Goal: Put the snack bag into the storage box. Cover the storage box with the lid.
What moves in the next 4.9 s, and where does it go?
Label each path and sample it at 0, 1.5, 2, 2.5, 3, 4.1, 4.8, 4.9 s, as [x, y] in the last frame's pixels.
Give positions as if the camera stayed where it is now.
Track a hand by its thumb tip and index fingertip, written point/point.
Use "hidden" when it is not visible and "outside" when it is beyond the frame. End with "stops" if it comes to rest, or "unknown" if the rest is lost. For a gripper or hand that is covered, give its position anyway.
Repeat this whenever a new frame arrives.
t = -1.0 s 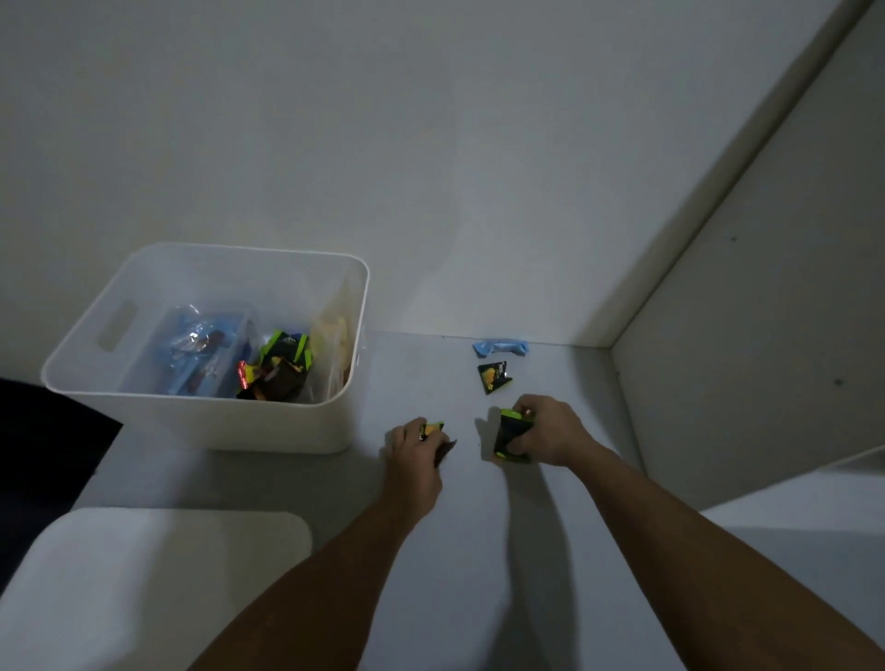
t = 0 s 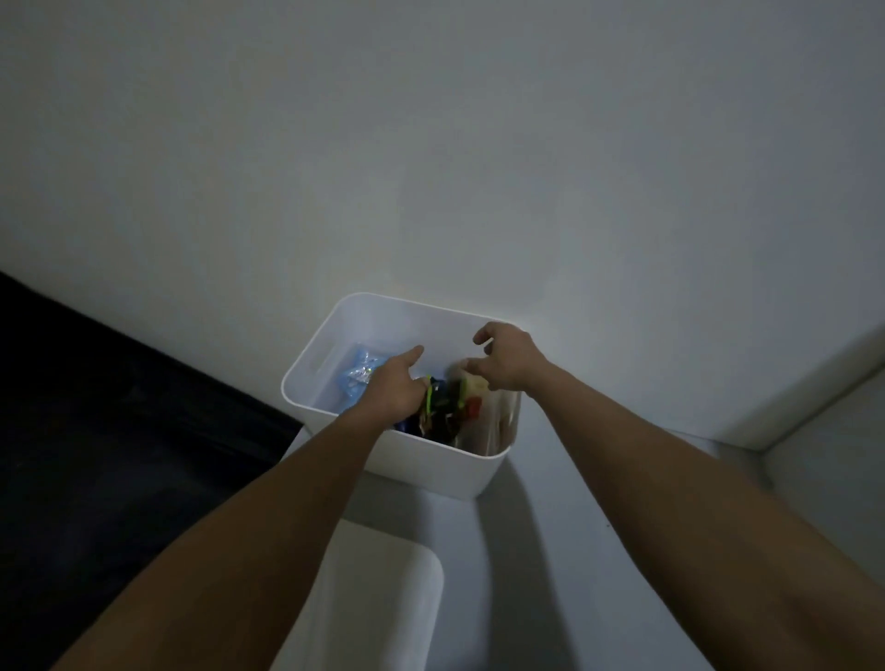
small black snack bag with green edge: hidden [625, 479] [594, 422] [469, 361] [418, 379] [418, 379] hidden hidden
light blue snack bag: hidden [636, 452] [626, 393] [503, 335] [439, 384] [439, 384] hidden hidden
white storage box lid: [371, 606] [371, 606] [371, 606] [371, 606] [371, 606] [307, 638] [320, 470] [339, 441]
left hand: [424, 376]/[419, 346] [636, 487]/[637, 465] [612, 422]/[610, 416] [475, 366]/[470, 360] [383, 381]/[372, 377] [244, 558]/[218, 556] [189, 403]/[191, 411] [205, 371]/[208, 377]
right hand: [457, 362]/[476, 343] [656, 452]/[657, 445] [642, 403]/[644, 398] [507, 345]/[517, 352] [468, 375]/[472, 384] [385, 615]/[396, 612] [437, 452]/[453, 448] [451, 419]/[469, 420]

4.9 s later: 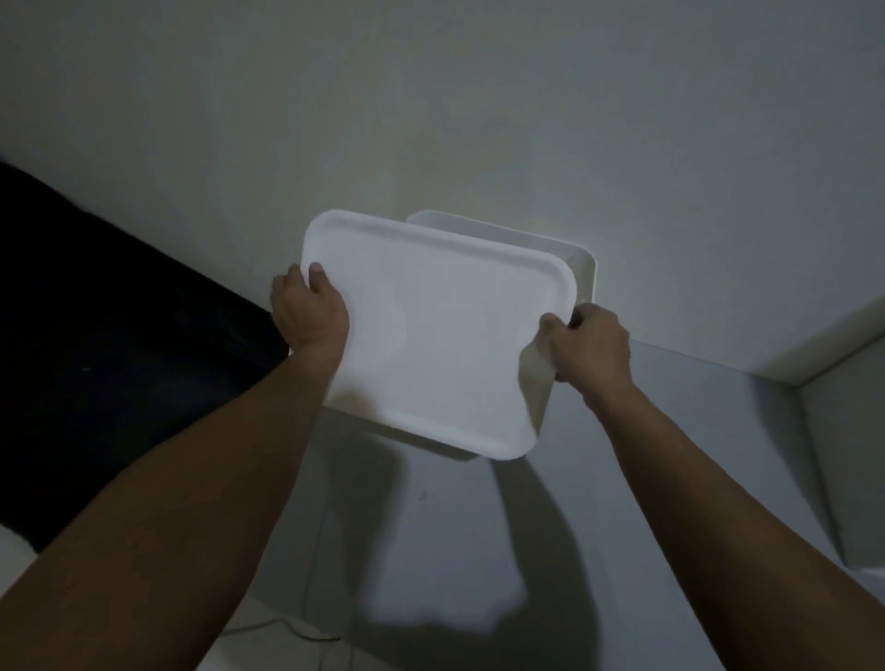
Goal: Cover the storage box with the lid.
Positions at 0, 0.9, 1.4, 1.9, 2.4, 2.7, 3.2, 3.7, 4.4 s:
white storage box lid: [436, 332] [496, 283] [488, 287] stops
left hand: [307, 264]/[302, 275] [409, 235]/[406, 238] [401, 238]/[396, 245] [471, 254]/[454, 230] [490, 274]/[478, 251] [469, 272]/[468, 261] [437, 260]/[432, 239] [442, 260]/[412, 229] [441, 357]/[445, 257]
right hand: [544, 315]/[554, 321] [597, 276]/[598, 284] [595, 276]/[592, 291] [548, 266]/[569, 249] [519, 290]/[537, 275] [520, 289]/[540, 270] [498, 296]/[528, 274] [528, 272]/[585, 256] [509, 357]/[535, 270]

